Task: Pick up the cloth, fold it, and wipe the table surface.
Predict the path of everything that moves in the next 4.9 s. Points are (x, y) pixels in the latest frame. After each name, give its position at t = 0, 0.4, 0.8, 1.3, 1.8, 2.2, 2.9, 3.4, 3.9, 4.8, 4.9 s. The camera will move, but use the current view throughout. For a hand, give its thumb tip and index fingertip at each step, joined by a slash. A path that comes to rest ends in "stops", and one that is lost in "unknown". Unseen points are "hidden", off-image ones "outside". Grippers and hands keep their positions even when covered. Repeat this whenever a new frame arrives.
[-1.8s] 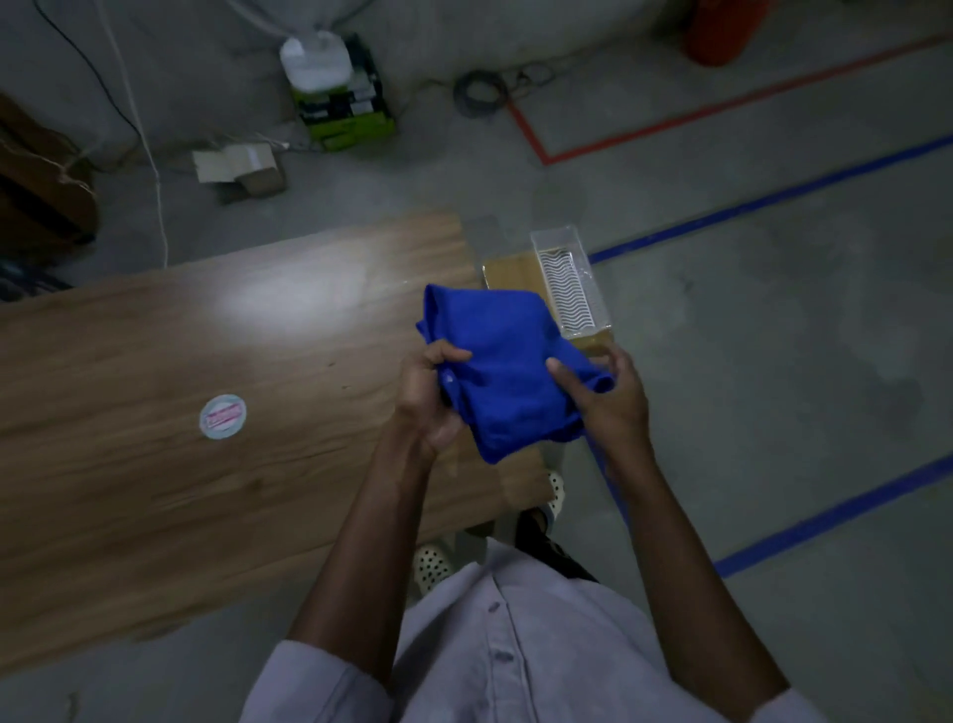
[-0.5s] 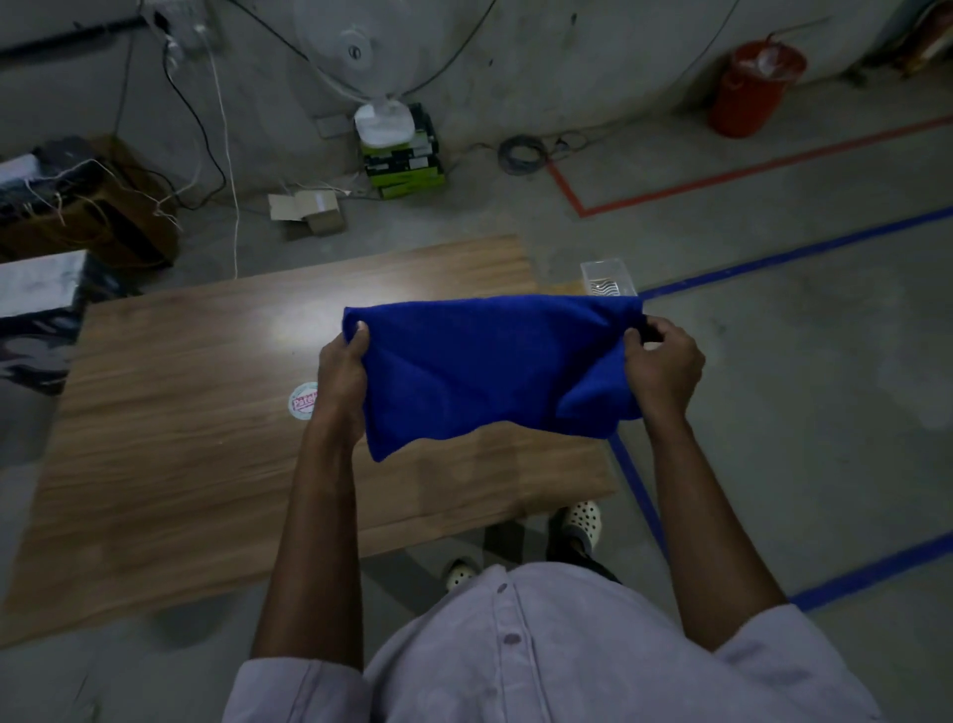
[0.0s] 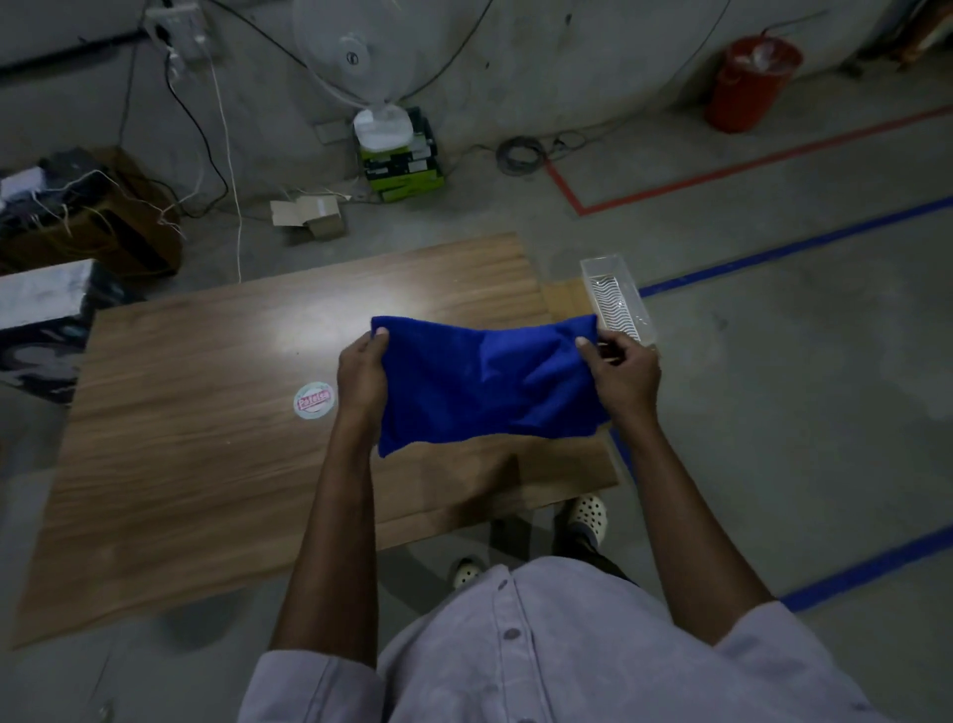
blue cloth: (491, 382) (483, 370) (482, 408) (464, 388) (457, 442) (454, 435) (449, 393) (470, 407) (477, 389) (461, 386) (457, 391)
left hand: (382, 329)/(397, 351) (323, 343)/(339, 354) (335, 371)/(347, 392) (444, 352)/(455, 352) (383, 370)/(389, 369) (402, 364)/(412, 371) (401, 370)/(410, 360) (469, 376)/(466, 360) (409, 314)/(414, 335) (420, 341)/(424, 343) (437, 343)/(446, 342)
right hand: (582, 341)/(591, 338) (631, 324)/(635, 318) (615, 357)/(618, 352) (467, 366)/(477, 344) (511, 378)/(509, 352) (491, 372)/(492, 345) (486, 390)/(489, 357) (485, 390)/(486, 371) (534, 372)/(554, 346) (542, 380)/(564, 355) (496, 389)/(513, 342)

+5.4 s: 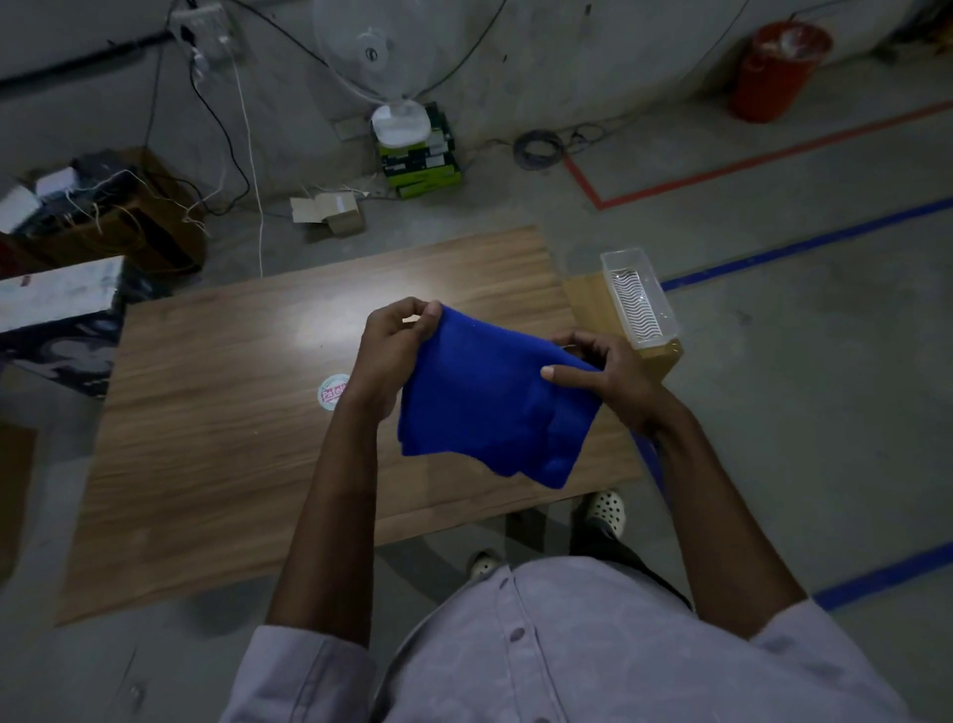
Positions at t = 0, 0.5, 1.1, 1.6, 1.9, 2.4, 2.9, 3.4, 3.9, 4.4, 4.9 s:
blue cloth: (493, 395) (514, 465) (503, 442) (498, 442) (495, 445) (495, 446) (498, 436) (504, 448) (493, 442) (497, 442) (503, 423)
left hand: (442, 303)/(448, 327) (476, 426)/(473, 443) (445, 455)/(435, 473) (460, 482)/(452, 479) (446, 448)/(420, 455) (455, 431)/(444, 422) (430, 440)/(439, 431) (472, 451)/(470, 416) (489, 460)/(467, 425) (497, 469)/(465, 418) (463, 402)/(472, 392)
right hand: (546, 373)/(542, 349) (552, 407)/(529, 429) (560, 462)/(576, 454) (552, 470)/(554, 446) (552, 448)/(565, 434) (533, 421)/(548, 406) (569, 435)/(544, 411) (546, 448)/(534, 429) (496, 468)/(499, 433) (518, 432)/(530, 394) (522, 413)/(542, 379)

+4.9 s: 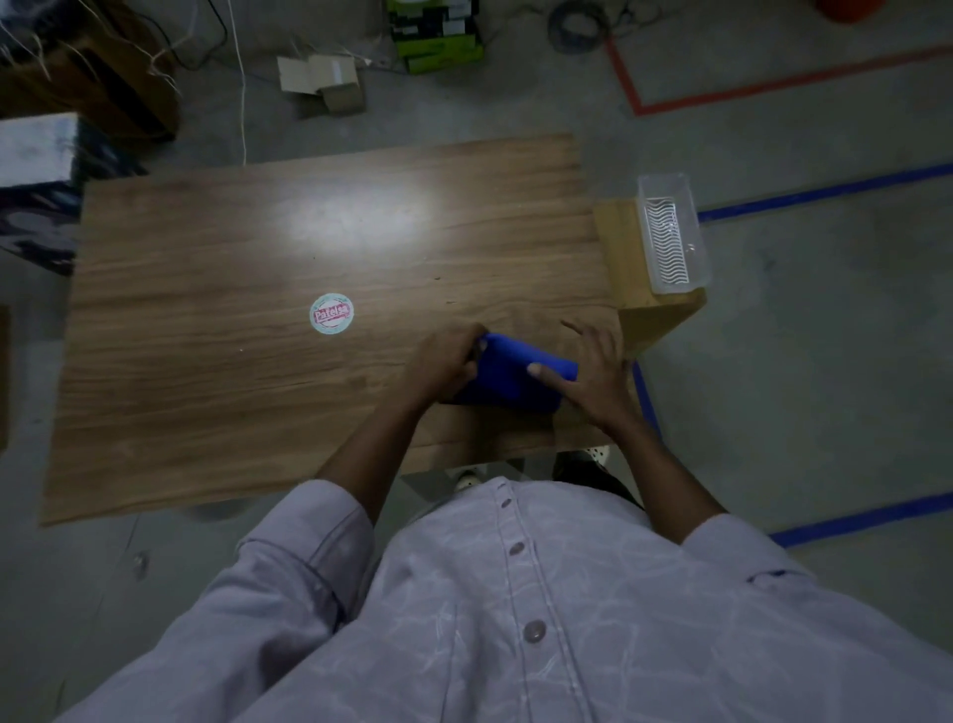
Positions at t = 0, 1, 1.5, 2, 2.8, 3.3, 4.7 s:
blue cloth: (514, 373) (513, 366) (525, 354) (553, 363) (534, 355) (549, 344) (511, 201)
left hand: (473, 346)/(482, 335) (459, 428)/(476, 394) (477, 329)/(474, 339) (506, 349)/(504, 315) (501, 364)/(469, 340) (527, 330)/(502, 312) (475, 213)/(458, 186)
right hand: (536, 366)/(562, 329) (572, 433)/(550, 401) (577, 344)/(577, 346) (525, 372)/(526, 338) (525, 381)/(524, 350) (575, 326)/(599, 309) (493, 210)/(490, 172)

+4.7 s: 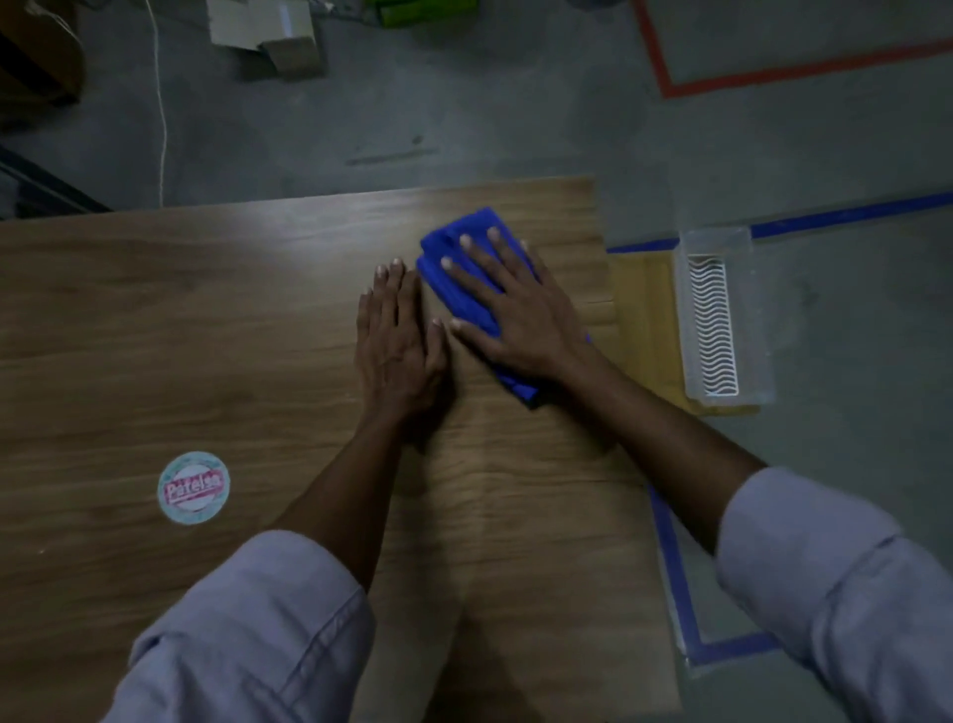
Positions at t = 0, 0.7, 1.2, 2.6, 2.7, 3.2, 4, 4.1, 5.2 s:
blue cloth: (491, 303) (565, 237) (520, 280) (554, 384) (556, 354) (494, 335) (487, 322) (483, 355) (521, 253)
left hand: (432, 321)/(407, 272) (424, 319)/(396, 269) (443, 314)/(391, 262) (446, 335)/(427, 269) (448, 336)/(427, 269) (440, 330)/(427, 269) (430, 331)/(415, 266) (430, 332)/(409, 269) (432, 331)/(404, 269)
right hand: (461, 317)/(459, 254) (544, 224)/(561, 176) (495, 274)/(517, 223) (529, 368)/(552, 320) (531, 338)/(554, 291) (463, 322)/(476, 274) (463, 307)/(473, 257) (460, 351)/(455, 300) (499, 248)/(497, 200)

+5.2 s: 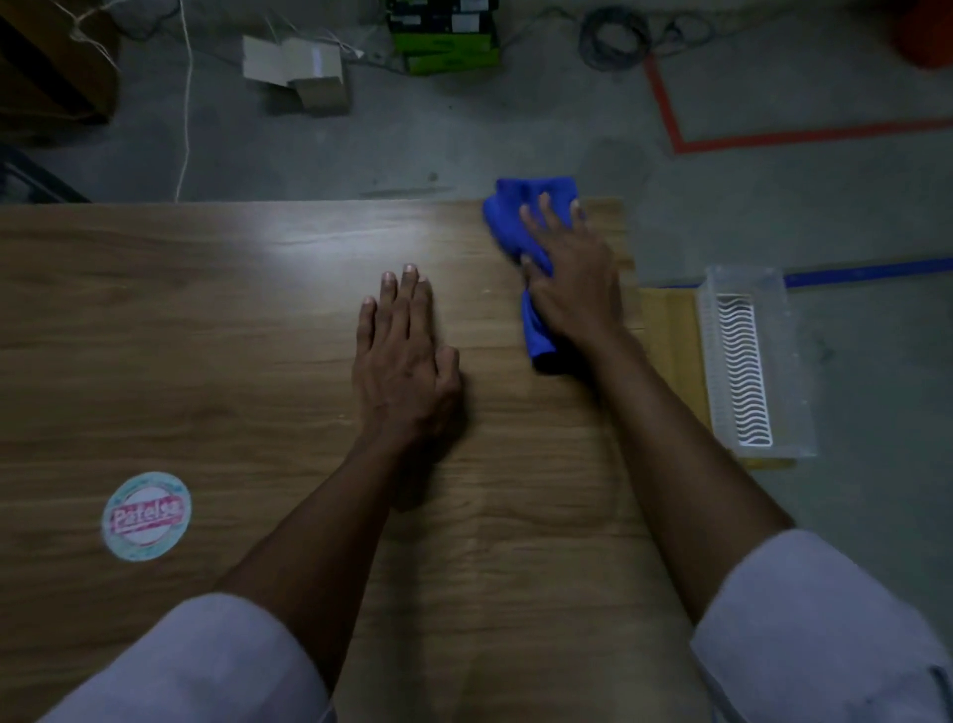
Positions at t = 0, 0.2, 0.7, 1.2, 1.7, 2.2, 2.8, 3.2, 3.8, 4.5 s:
blue cloth: (546, 271) (512, 382) (495, 346) (582, 274) (597, 288) (589, 265) (500, 448) (584, 343) (580, 329) (592, 404)
left hand: (445, 348)/(418, 279) (437, 347)/(418, 282) (438, 342)/(420, 278) (453, 343)/(422, 280) (467, 333)/(427, 279) (472, 333)/(426, 278) (440, 349)/(435, 286) (452, 369)/(430, 308) (459, 446)/(440, 382) (462, 448)/(440, 384)
right hand: (524, 264)/(523, 214) (490, 384)/(468, 328) (465, 343)/(466, 281) (559, 261)/(582, 211) (574, 270)/(609, 229) (570, 248)/(595, 206) (465, 433)/(471, 371) (561, 328)/(578, 282) (555, 317)/(576, 272) (560, 401)/(584, 339)

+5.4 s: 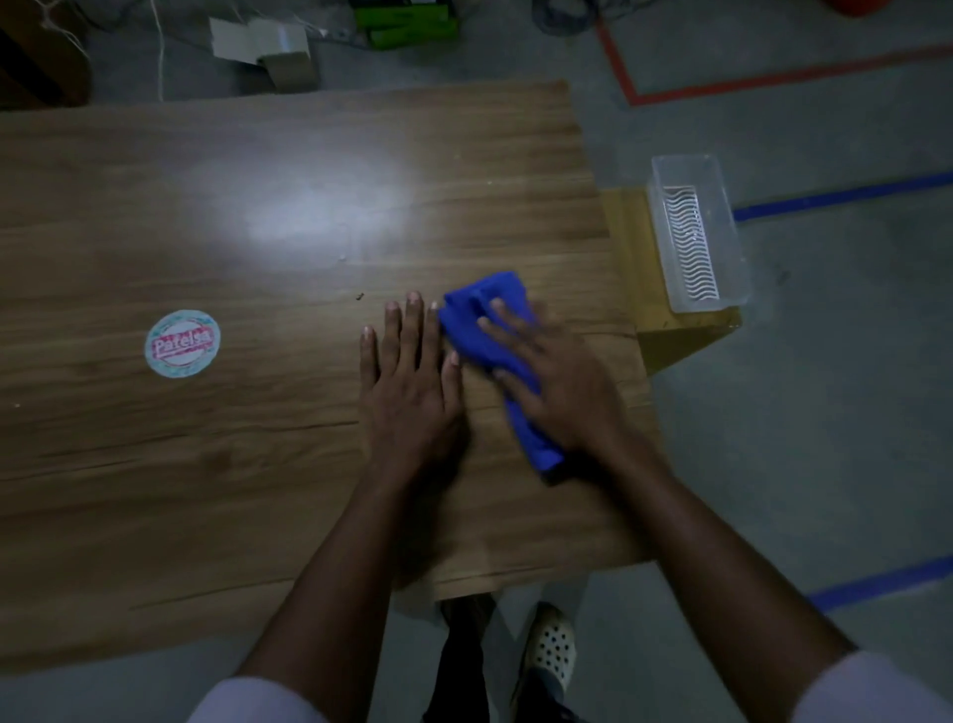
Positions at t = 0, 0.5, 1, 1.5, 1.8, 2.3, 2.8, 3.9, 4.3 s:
blue cloth: (515, 371) (548, 391) (554, 458) (560, 528) (579, 372) (540, 534) (433, 503) (503, 471) (570, 478)
left hand: (447, 358)/(425, 307) (444, 361)/(427, 305) (441, 393)/(426, 340) (454, 466)/(427, 411) (457, 466)/(427, 412) (455, 471)/(427, 412) (376, 490)/(363, 450) (313, 490)/(270, 433) (325, 492)/(305, 432)
right hand: (497, 369)/(491, 317) (531, 389)/(529, 334) (541, 463)/(529, 404) (543, 534)/(545, 465) (562, 377)/(568, 324) (526, 553)/(513, 479) (415, 524)/(411, 450) (479, 467)/(514, 415) (556, 473)/(573, 413)

